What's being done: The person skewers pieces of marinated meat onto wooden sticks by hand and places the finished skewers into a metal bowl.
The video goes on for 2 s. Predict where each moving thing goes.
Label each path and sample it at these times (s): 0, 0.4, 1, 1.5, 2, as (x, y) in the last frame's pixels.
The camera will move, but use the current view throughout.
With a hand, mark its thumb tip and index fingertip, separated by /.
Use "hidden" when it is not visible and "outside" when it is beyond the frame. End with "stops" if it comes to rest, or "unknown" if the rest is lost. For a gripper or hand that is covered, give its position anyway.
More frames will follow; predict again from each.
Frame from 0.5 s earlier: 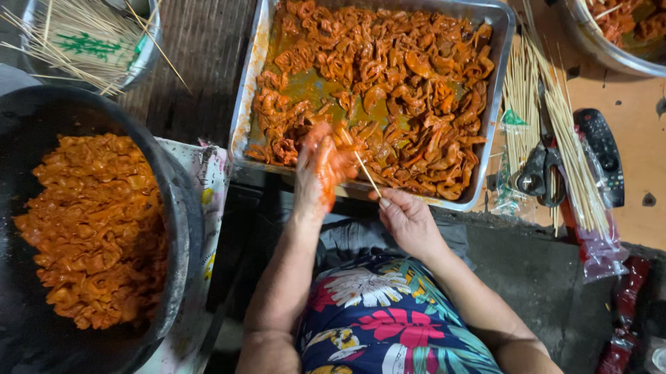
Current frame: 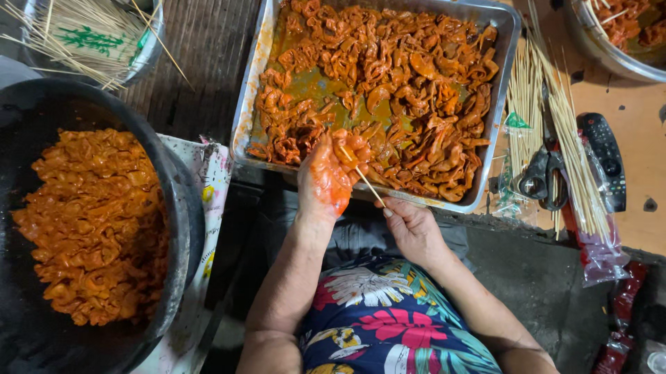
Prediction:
left hand: (322, 137)/(341, 135) (328, 134)/(331, 123) (328, 139)/(335, 125) (332, 153)/(338, 134) (346, 165)/(356, 142)
right hand: (388, 211)/(379, 206) (384, 215)/(373, 213) (382, 216)/(372, 215) (382, 216)/(371, 213) (377, 201)/(365, 203)

